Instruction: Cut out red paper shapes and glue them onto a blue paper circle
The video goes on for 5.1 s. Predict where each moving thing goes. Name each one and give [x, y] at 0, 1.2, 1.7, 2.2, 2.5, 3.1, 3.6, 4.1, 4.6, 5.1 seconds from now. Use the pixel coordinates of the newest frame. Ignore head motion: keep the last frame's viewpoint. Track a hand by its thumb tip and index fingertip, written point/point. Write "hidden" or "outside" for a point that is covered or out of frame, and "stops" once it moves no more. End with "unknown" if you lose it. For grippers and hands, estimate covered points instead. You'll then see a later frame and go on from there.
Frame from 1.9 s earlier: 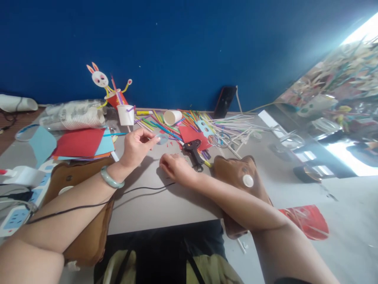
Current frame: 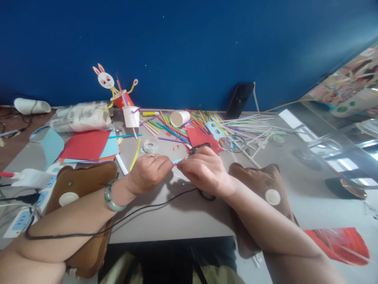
small pointed red paper cutout: hidden hidden [172, 152] [172, 152] [171, 153] [170, 152] [171, 151] [170, 150] [168, 145] [168, 145]
left hand: [166, 162]/[165, 170] [170, 162]/[170, 167] [177, 161]/[168, 160] [174, 159]/[170, 158] [174, 159]/[170, 161] [176, 158]/[170, 158] [174, 154]/[169, 159] [175, 159]/[169, 160] [162, 136]/[169, 150] [172, 152]/[169, 158]
right hand: [182, 170]/[178, 169] [181, 169]/[179, 168] [175, 160]/[177, 159] [176, 158]/[178, 163] [175, 160]/[178, 165] [175, 159]/[178, 164] [175, 158]/[179, 163] stops

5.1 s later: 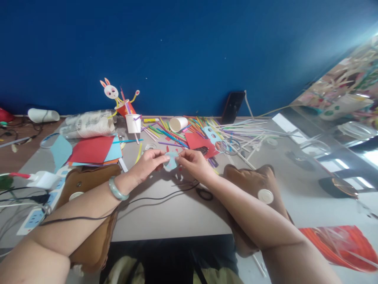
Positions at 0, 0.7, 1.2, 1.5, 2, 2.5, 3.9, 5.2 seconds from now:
light blue paper circle: [171, 161] [171, 162] [170, 161] [170, 163] [154, 139] [152, 137] [157, 142] [170, 159]
black hot glue gun: [201, 151] [201, 151] [201, 151] [201, 151] [197, 157] [208, 150] [160, 185] [160, 185]
small pointed red paper cutout: [167, 148] [167, 151] [167, 150] [167, 150] [146, 132] [141, 133] [146, 133] [162, 148]
left hand: [171, 155]/[168, 161] [173, 156]/[168, 161] [174, 157]/[167, 160] [171, 154]/[166, 159] [154, 134]/[149, 141] [151, 131]/[146, 140] [157, 136]/[151, 144] [173, 155]/[164, 154]
right hand: [175, 157]/[178, 163] [174, 159]/[178, 163] [175, 159]/[179, 164] [176, 156]/[179, 162] [195, 167]/[205, 162] [203, 162]/[212, 158] unknown

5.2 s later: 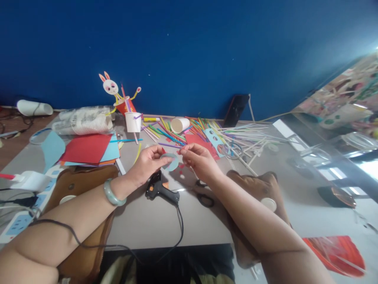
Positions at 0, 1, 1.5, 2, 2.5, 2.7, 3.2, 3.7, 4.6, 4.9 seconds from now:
small pointed red paper cutout: [164, 150] [164, 154] [165, 155] [166, 152] [165, 154] [165, 155] [164, 156] [166, 161] [170, 170] [169, 169]
small pointed red paper cutout: [182, 148] [178, 154] [178, 155] [179, 154] [178, 154] [178, 155] [179, 156] [179, 156] hidden hidden
left hand: [175, 158]/[165, 157] [176, 160]/[165, 159] [177, 161]/[165, 161] [175, 157]/[171, 163] [176, 162]/[172, 163] [175, 162]/[171, 165] [177, 162]/[172, 163] [172, 164]/[174, 164] [171, 167]/[177, 168] [173, 167]/[176, 168]
right hand: [181, 150]/[184, 152] [175, 157]/[180, 157] [175, 156]/[180, 158] [175, 156]/[181, 157] [175, 157]/[180, 158] [175, 157]/[180, 159] [178, 155]/[181, 158] [180, 153]/[184, 157] [176, 158]/[179, 161] [176, 159]/[178, 161]

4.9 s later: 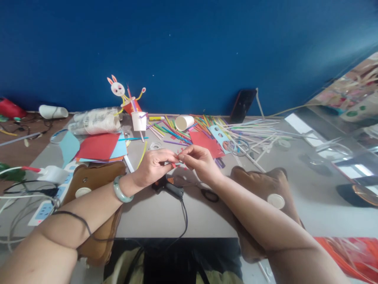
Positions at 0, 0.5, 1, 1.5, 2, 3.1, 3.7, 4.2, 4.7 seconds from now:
light blue paper circle: [177, 163] [174, 156] [174, 155] [170, 151] stops
black hot glue gun: [166, 186] [166, 186] [163, 183] [202, 146] [213, 152] [204, 157] stops
small pointed red paper cutout: [173, 165] [169, 159] [168, 159] [166, 159] [169, 163] [170, 166] stops
left hand: [176, 162]/[180, 164] [175, 157]/[175, 158] [171, 155]/[175, 155] [166, 152]/[172, 153] [169, 156]/[174, 155] [171, 158]/[174, 157] stops
right hand: [179, 155]/[181, 157] [192, 177]/[192, 175] [170, 194]/[168, 182] [202, 160]/[206, 142] [210, 166]/[208, 165] [203, 170]/[203, 171] [203, 171]/[204, 172] [203, 170]/[205, 173] [203, 171]/[201, 169]

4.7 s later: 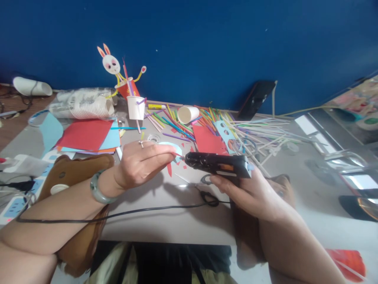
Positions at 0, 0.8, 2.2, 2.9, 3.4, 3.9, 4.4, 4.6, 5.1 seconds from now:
light blue paper circle: [173, 150] [174, 150] [172, 150] [172, 151] [171, 149] [178, 160] [185, 169] [187, 175] [189, 177]
black hot glue gun: [218, 165] [219, 165] [218, 164] [218, 164] [212, 166] [181, 162] [187, 163] stops
small pointed red paper cutout: [169, 169] [169, 170] [169, 169] [169, 170] [168, 164] [170, 172] [176, 173] [179, 178] [176, 185]
left hand: [170, 159]/[177, 158] [171, 160]/[177, 159] [171, 159]/[175, 157] [170, 159]/[176, 158] [168, 155]/[176, 154] [172, 163]/[181, 164] [183, 171]/[185, 172] [181, 173]/[187, 177] [180, 177]/[189, 179]
right hand: [209, 176]/[205, 172] [210, 176]/[205, 172] [210, 176]/[204, 171] [210, 177]/[203, 169] [207, 176]/[204, 172] [186, 167]/[185, 158] [193, 165]/[192, 160] [191, 170]/[190, 167] [207, 172]/[210, 177]

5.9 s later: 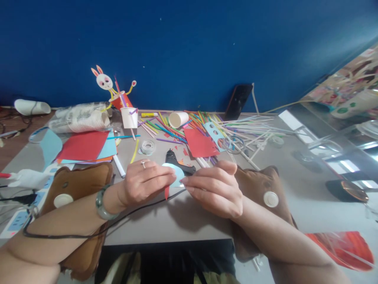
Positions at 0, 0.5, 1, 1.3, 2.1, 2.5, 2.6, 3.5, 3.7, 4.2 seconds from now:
light blue paper circle: [174, 175] [175, 176] [176, 177] [178, 175] [173, 170] [176, 169] [176, 169] [174, 164] stops
small pointed red paper cutout: [167, 192] [167, 192] [169, 191] [166, 171] [167, 158] [171, 155] [171, 155] [169, 151] stops
left hand: [169, 181]/[176, 178] [171, 182]/[176, 178] [171, 182]/[176, 179] [180, 176]/[176, 176] [179, 168]/[174, 171] [178, 164]/[175, 164] [176, 161]/[173, 162] [173, 156]/[170, 161] stops
right hand: [194, 190]/[184, 195] [193, 187]/[186, 188] [189, 186]/[188, 192] [185, 174]/[193, 159] [177, 168]/[180, 165] [180, 162]/[184, 166] [180, 161]/[185, 166] [178, 158]/[181, 163] stops

